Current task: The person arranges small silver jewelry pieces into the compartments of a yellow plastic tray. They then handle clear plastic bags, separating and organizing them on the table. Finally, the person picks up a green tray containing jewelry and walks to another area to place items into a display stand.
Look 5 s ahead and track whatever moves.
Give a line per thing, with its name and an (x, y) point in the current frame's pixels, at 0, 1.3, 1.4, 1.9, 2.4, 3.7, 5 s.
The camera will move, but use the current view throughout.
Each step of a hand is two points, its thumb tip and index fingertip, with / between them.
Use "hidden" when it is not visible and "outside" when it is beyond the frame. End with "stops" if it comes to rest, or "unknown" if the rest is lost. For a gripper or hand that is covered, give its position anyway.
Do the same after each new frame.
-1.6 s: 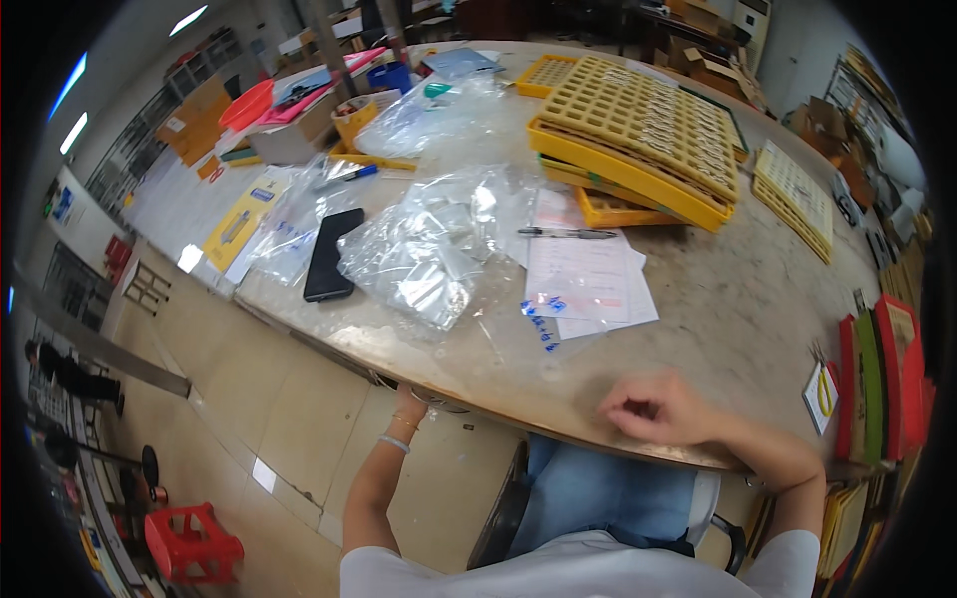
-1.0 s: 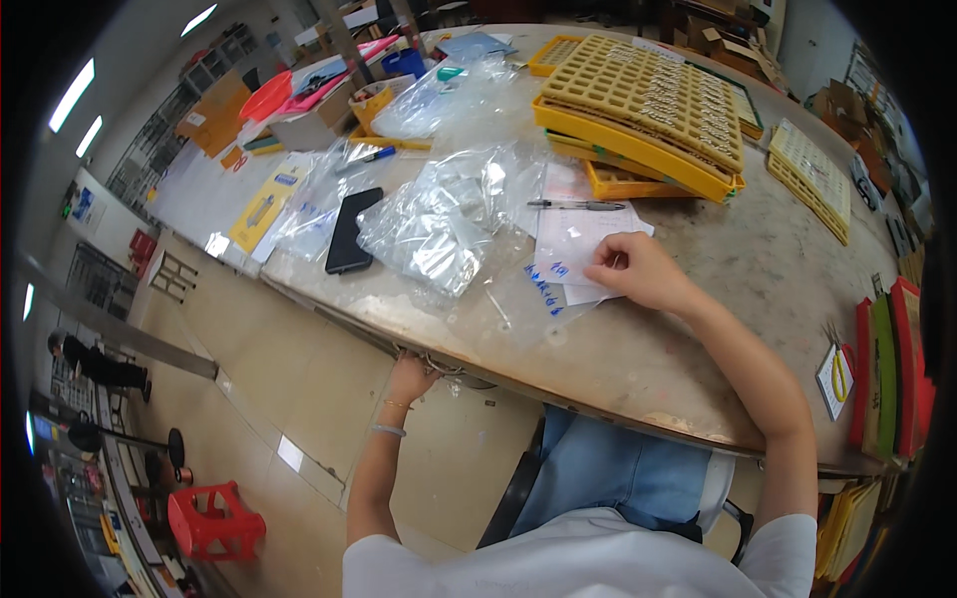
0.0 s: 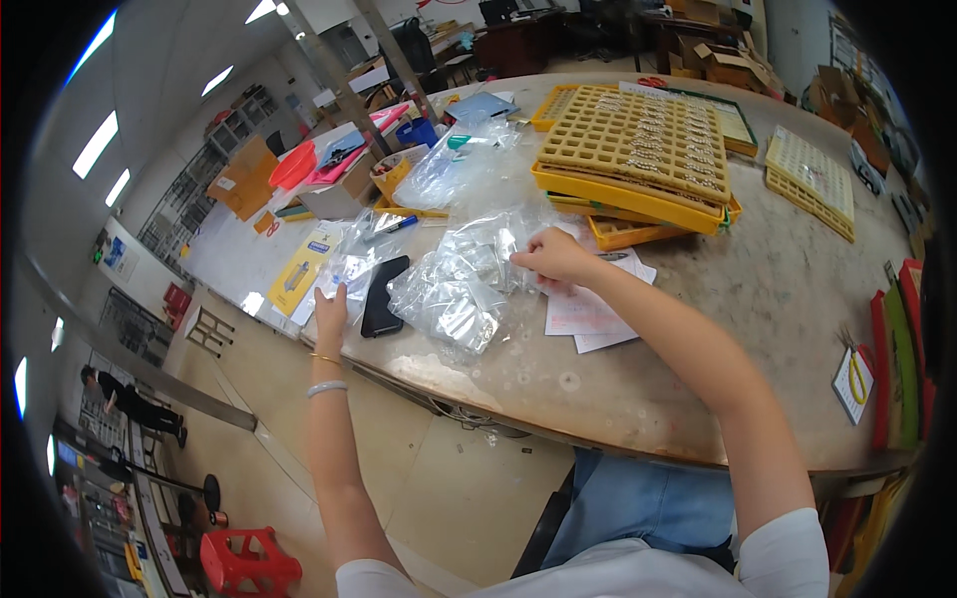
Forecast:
large clear zip bag of small pouches: (467, 292) (774, 367) (774, 366) (814, 383) stops
medium clear zip bag of small pouches: hidden (619, 318) (691, 352) (807, 360) (806, 358) (806, 364) (800, 379)
left hand: (338, 284)/(323, 286) (614, 293)/(620, 287) (665, 320)/(675, 315) (786, 294)/(789, 288) (783, 293)/(776, 297) (788, 311)/(777, 314) (780, 336)/(784, 335)
right hand: (516, 252)/(533, 266) (802, 297)/(794, 305) (800, 297)/(792, 303) (819, 303)/(813, 299) (822, 296)/(814, 291) (819, 328)/(821, 320) (827, 345)/(828, 363)

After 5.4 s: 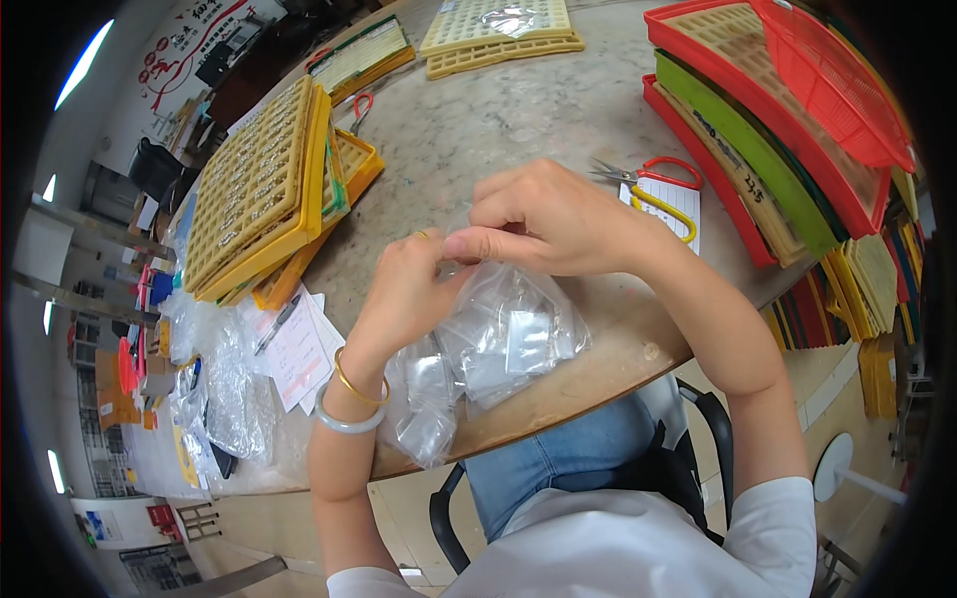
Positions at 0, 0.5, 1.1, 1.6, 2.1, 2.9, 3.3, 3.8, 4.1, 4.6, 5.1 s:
small clear zip pouch: hidden (434, 234) (444, 236) (450, 210) (454, 213) (455, 211) (454, 212) (456, 205) (451, 200) (458, 207) (475, 226)
left hand: (472, 274)/(456, 260) (394, 206)/(417, 192) (413, 211)/(412, 196) (423, 226)/(425, 210) (423, 226)/(425, 214) (431, 231)/(433, 216) (448, 224)/(442, 225) (400, 195)/(399, 211) (413, 197)/(417, 194) (418, 202)/(422, 205) (433, 213)/(444, 223)
right hand: (462, 252)/(493, 246) (458, 226)/(456, 211) (460, 242)/(460, 223) (472, 209)/(460, 192) (466, 209)/(453, 207) (463, 216)/(460, 212) (464, 233)/(471, 223) (470, 189)/(462, 197) (462, 172)/(457, 163) (466, 193)/(471, 176) (475, 207)/(469, 197)

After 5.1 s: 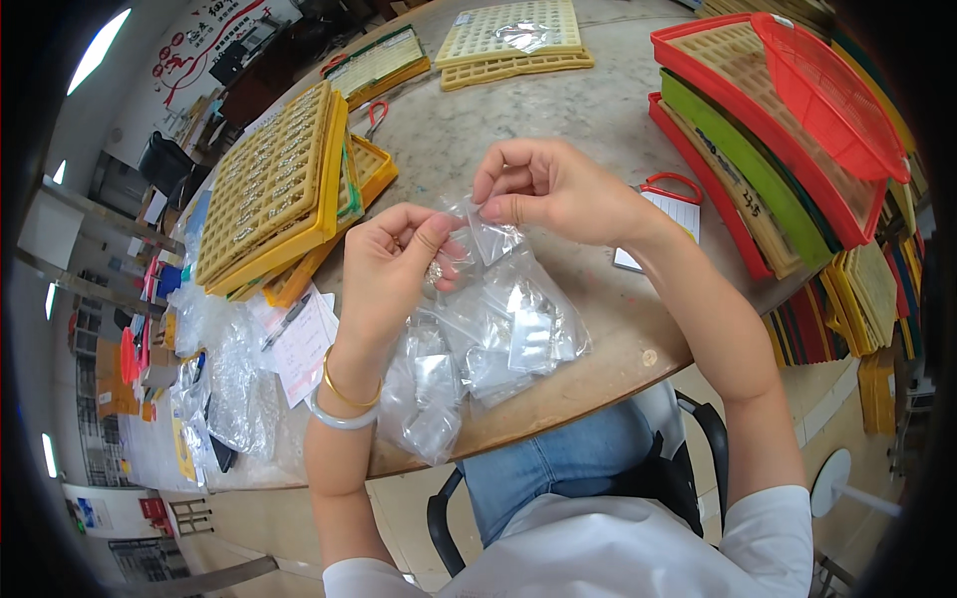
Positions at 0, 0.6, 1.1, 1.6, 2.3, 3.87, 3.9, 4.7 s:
small clear zip pouch: (486, 232) (461, 226) (449, 231) (468, 146) hidden hidden hidden hidden
small pouch with silver jewelry: (441, 269) (433, 267) (422, 275) (341, 376) (324, 484) (362, 315) (364, 315) hidden
left hand: (447, 218)/(457, 228) (443, 207)/(453, 217) (421, 224)/(432, 231) (321, 341)/(338, 343) (305, 468)/(312, 459) (319, 272)/(375, 258) (317, 273)/(375, 260) (374, 319)/(384, 344)
right hand: (487, 214)/(481, 204) (451, 240)/(464, 221) (472, 223)/(492, 216) (455, 146)/(454, 132) (356, 239)/(389, 233) (424, 312)/(442, 309) (421, 311)/(443, 308) (392, 301)/(429, 300)

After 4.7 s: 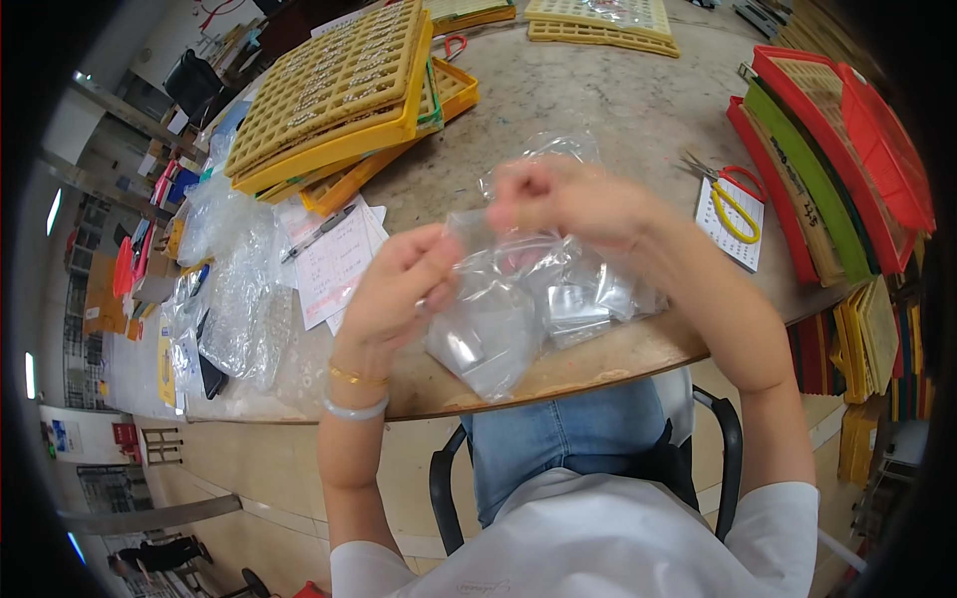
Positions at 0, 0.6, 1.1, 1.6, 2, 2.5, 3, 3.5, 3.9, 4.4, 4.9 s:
small clear zip pouch: hidden hidden hidden hidden (480, 221) (461, 240) (457, 199) (459, 225) (460, 220) (463, 216) (469, 224)
left hand: (456, 231)/(459, 262) (491, 245)/(492, 277) (476, 243)/(477, 271) (461, 235)/(462, 264) (466, 232)/(469, 221) (456, 241)/(462, 212) (450, 230)/(430, 186) (447, 243)/(443, 216) (446, 237)/(447, 228) (460, 249)/(456, 248) (463, 248)/(462, 249)
right hand: (483, 215)/(523, 223) (524, 285)/(517, 272) (530, 264)/(525, 254) (517, 235)/(512, 224) (498, 202)/(503, 196) (491, 238)/(481, 211) (489, 206)/(486, 187) (491, 213)/(480, 192) (477, 233)/(477, 199) (475, 232)/(470, 196) (490, 239)/(490, 219)

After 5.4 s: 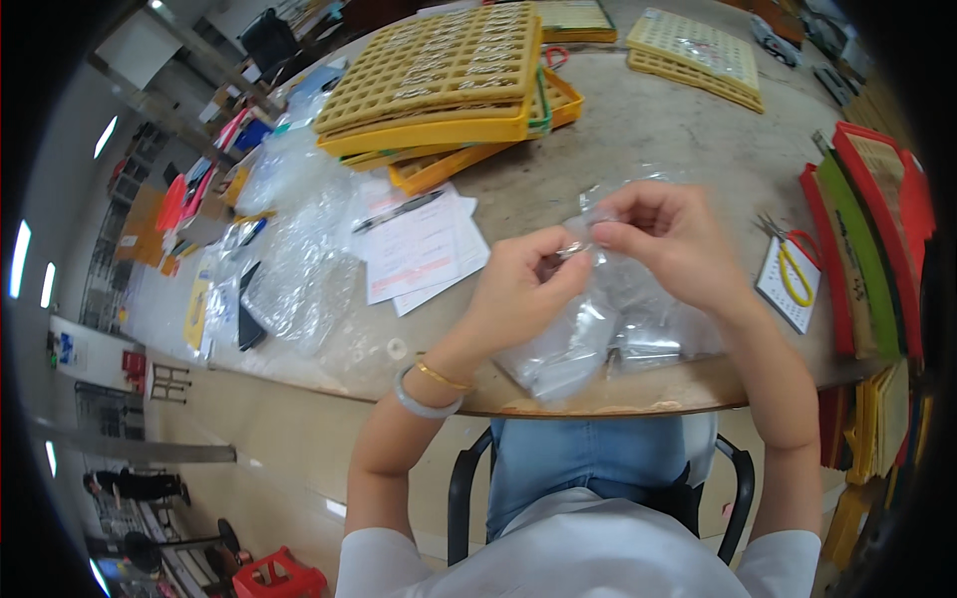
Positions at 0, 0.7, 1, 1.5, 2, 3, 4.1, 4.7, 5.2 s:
medium clear zip bag of small pouches: (559, 341) (559, 341) (559, 341) (559, 341) (559, 341) (531, 316) (530, 322) (550, 325) (553, 324)
small clear zip pouch: (586, 239) (595, 244) (583, 241) (733, 140) (617, 242) hidden hidden hidden hidden
small pouch with silver jewelry: hidden hidden hidden (515, 250) (517, 281) (385, 422) hidden hidden hidden
left hand: (587, 258)/(582, 272) (577, 260)/(576, 227) (583, 267)/(587, 263) (540, 272)/(544, 283) (522, 250)/(539, 224) (362, 390)/(368, 361) (461, 259)/(458, 262) (508, 267)/(502, 260) (531, 264)/(522, 257)
right hand: (598, 230)/(596, 221) (601, 232)/(589, 220) (598, 233)/(592, 223) (722, 119)/(708, 112) (622, 250)/(624, 229) (562, 284)/(553, 264) (589, 314)/(593, 298) (576, 307)/(581, 296) (574, 288)/(588, 277)

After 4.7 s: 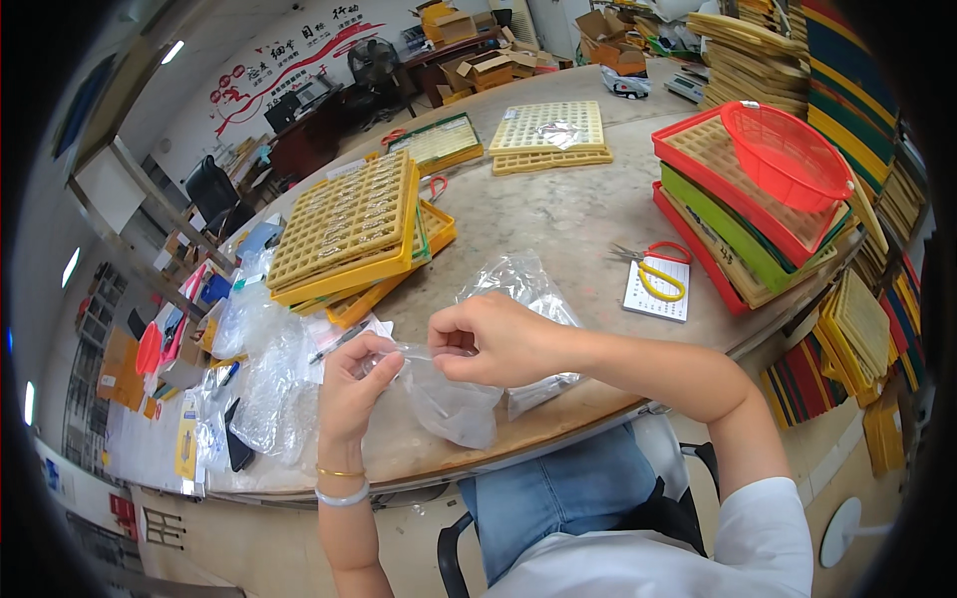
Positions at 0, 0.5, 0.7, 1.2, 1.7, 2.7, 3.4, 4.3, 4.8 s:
large clear zip bag of small pouches: (526, 311) (526, 311) (526, 311) (526, 311) (497, 290) (489, 296) stops
medium clear zip bag of small pouches: (449, 392) (454, 392) (458, 389) (471, 375) (448, 321) (424, 324) stops
left hand: (403, 357)/(401, 354) (421, 353)/(415, 350) (421, 340)/(417, 337) (443, 392)/(422, 360) (468, 365)/(422, 310) (495, 328)/(502, 312) (546, 366)/(543, 347) (394, 469)/(409, 433) (342, 520)/(354, 499)
right hand: (445, 368)/(453, 362) (446, 358)/(457, 349) (463, 346)/(480, 335) (578, 360)/(554, 303) (521, 335)/(506, 272) (531, 318)/(528, 310) (535, 323)/(529, 307) (537, 267)/(538, 279) (493, 170)/(489, 182)

